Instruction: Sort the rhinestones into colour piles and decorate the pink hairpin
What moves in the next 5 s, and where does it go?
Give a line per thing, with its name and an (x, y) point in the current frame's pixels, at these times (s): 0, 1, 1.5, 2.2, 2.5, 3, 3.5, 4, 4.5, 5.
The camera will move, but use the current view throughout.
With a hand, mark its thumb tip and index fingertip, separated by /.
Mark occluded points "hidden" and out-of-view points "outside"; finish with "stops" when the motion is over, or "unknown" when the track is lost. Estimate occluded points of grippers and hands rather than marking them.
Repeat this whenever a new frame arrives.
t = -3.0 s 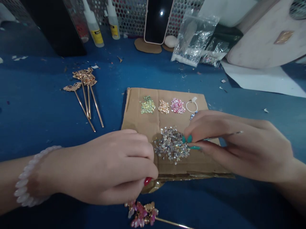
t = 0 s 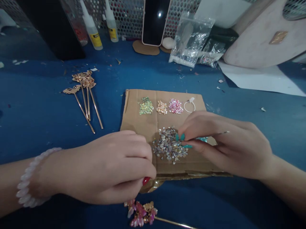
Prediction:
metal tweezers: (202, 138) (204, 140) (202, 140) (190, 93) (189, 93) (197, 126) (197, 130) (198, 131) (193, 100) (198, 96)
left hand: (142, 168)/(152, 183) (142, 168)/(150, 181) (143, 168)/(151, 181) (141, 170)/(145, 183) (140, 170)/(147, 185) (141, 168)/(149, 182) (141, 169)/(150, 182) (142, 167)/(149, 183) (141, 167)/(147, 182) (141, 169)/(145, 183)
right hand: (186, 138)/(183, 146) (187, 138)/(184, 148) (186, 138)/(183, 146) (179, 100)/(178, 103) (178, 99)/(176, 102) (184, 128)/(178, 136) (184, 129)/(179, 139) (185, 131)/(178, 140) (182, 107)/(179, 108) (187, 103)/(185, 99)

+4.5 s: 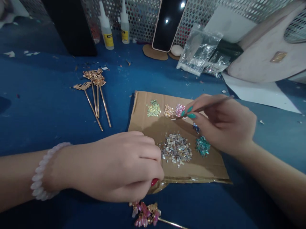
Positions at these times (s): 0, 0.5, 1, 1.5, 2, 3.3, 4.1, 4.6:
metal tweezers: (203, 108) (207, 104) (208, 134) (209, 136) (213, 135) (209, 138) stops
right hand: (190, 114)/(188, 114) (195, 109)/(195, 106) (189, 136)/(191, 142) (190, 138)/(196, 147) (194, 137)/(206, 151) (190, 139)/(189, 147) stops

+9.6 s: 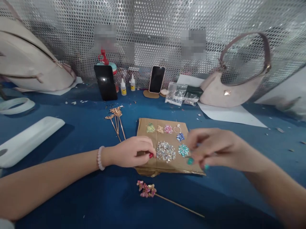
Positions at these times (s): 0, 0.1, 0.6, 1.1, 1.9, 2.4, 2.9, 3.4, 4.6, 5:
metal tweezers: (201, 155) (187, 151) (180, 145) (178, 145) (177, 142) (172, 123) (190, 144) (186, 147) stops
right hand: (193, 160)/(187, 163) (181, 155)/(178, 158) (170, 149)/(171, 150) (171, 146)/(170, 151) (172, 142)/(171, 148) (170, 123)/(170, 129) (184, 144)/(183, 148) (182, 146)/(181, 151) (181, 143)/(181, 151) (180, 145)/(181, 153)

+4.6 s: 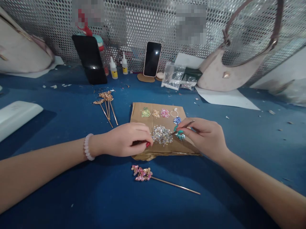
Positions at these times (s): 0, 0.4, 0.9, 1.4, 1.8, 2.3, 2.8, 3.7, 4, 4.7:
metal tweezers: (183, 128) (182, 128) (182, 129) (181, 129) (180, 120) (169, 106) (187, 124) (184, 130) stops
pink flower hairpin: (159, 181) (159, 181) (159, 181) (159, 181) (159, 181) (159, 181) (159, 181) (164, 173) (162, 162) (163, 162)
left hand: (147, 143)/(151, 149) (147, 143)/(151, 149) (147, 142)/(151, 148) (147, 142)/(150, 149) (147, 142)/(151, 149) (147, 143)/(150, 149) (131, 198)/(154, 170) (146, 172)/(147, 167) (145, 165)/(145, 160) (143, 166)/(147, 161)
right hand: (178, 126)/(179, 134) (178, 127)/(179, 135) (178, 127)/(179, 136) (177, 128)/(180, 137) (178, 119)/(175, 123) (168, 106)/(166, 110) (185, 122)/(183, 125) (182, 132)/(180, 132) (179, 132)/(176, 131) (181, 133)/(178, 135)

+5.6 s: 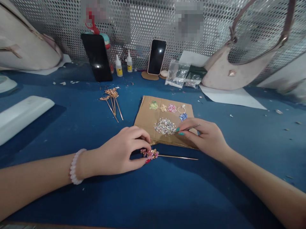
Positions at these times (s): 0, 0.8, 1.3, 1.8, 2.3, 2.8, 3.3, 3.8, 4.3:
metal tweezers: (187, 128) (186, 128) (187, 127) (188, 127) (188, 128) (189, 128) (189, 128) (186, 116) (180, 102)
right hand: (182, 129)/(179, 133) (183, 128)/(180, 131) (182, 128)/(179, 131) (184, 128)/(180, 131) (184, 128)/(182, 133) (184, 129)/(182, 132) (184, 129)/(182, 134) (183, 116)/(181, 118) (176, 104)/(175, 105)

